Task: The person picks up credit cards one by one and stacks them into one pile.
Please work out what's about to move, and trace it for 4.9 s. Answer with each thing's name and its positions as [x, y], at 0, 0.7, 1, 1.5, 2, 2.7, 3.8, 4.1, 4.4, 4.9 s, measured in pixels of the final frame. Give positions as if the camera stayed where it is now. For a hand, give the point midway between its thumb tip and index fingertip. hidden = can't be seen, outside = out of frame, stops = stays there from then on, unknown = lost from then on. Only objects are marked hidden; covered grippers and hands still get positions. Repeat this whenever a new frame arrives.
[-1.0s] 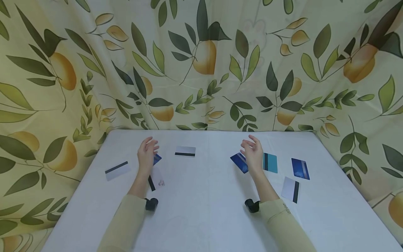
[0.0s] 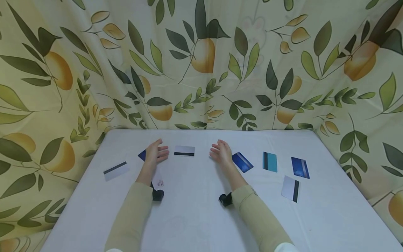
left hand: [169, 140] [173, 142] [175, 142] [175, 144] [174, 145] [177, 146] [180, 150] [181, 151] [183, 152] [186, 153]
right hand: [226, 141] [214, 143] [211, 144] [210, 145] [209, 145] [210, 145] [207, 150] [207, 151] stops

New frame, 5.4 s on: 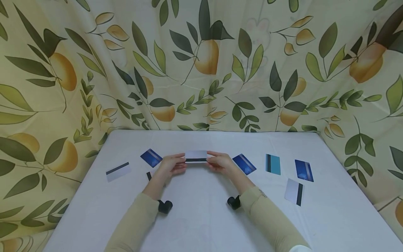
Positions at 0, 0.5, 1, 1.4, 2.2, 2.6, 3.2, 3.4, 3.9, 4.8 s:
plain silver card with black stripe: [196, 156] [201, 160] [205, 167] [209, 172] [210, 178] stops
left hand: [192, 157] [197, 161] [202, 167] [205, 172] [206, 177] stops
right hand: [214, 156] [219, 160] [224, 167] [227, 172] [229, 177] stops

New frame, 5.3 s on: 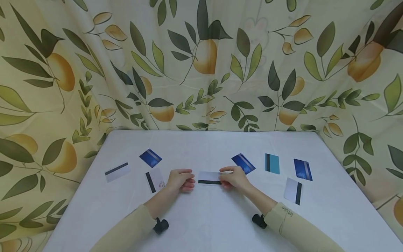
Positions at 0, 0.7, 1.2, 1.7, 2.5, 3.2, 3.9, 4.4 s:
left hand: [200, 173] [158, 169] [145, 173] [145, 176] [148, 179] [149, 180] [156, 183] [162, 183]
right hand: [226, 175] [208, 163] [190, 167] [180, 169] [176, 170] [177, 170] [175, 175] [176, 176]

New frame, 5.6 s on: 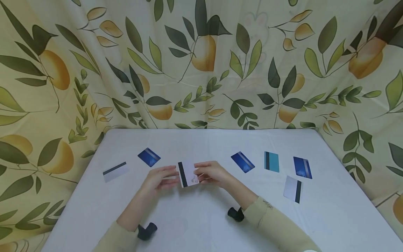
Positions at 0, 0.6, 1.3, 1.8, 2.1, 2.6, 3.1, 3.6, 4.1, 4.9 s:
white card with stripe and pink print: [188, 174] [192, 186] [200, 171] [206, 168] [208, 170] [209, 173] [209, 175] stops
left hand: [183, 169] [190, 175] [195, 168] [202, 168] [205, 171] [205, 174] [206, 175] stops
right hand: [200, 169] [203, 178] [218, 165] [224, 168] [226, 171] [226, 174] stops

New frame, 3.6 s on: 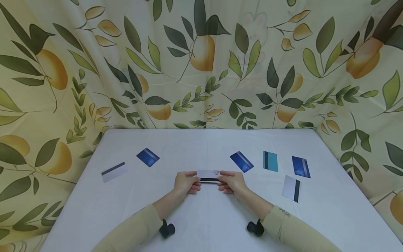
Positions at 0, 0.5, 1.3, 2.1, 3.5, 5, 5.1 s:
left hand: [205, 175] [206, 175] [206, 176] [206, 177] [167, 155] [139, 145] [139, 146]
right hand: [226, 175] [225, 175] [225, 176] [226, 176] [211, 163] [176, 157] [175, 157]

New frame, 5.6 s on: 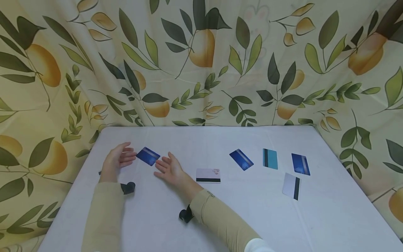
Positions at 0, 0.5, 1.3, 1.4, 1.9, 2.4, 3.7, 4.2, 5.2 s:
blue credit card: [148, 156] [148, 156] [149, 156] [149, 156] [149, 156] [151, 156] [163, 155] [172, 158] [192, 164]
left hand: [139, 146] [140, 147] [142, 148] [142, 148] [147, 155] [147, 157] [159, 158] [167, 161] [188, 167]

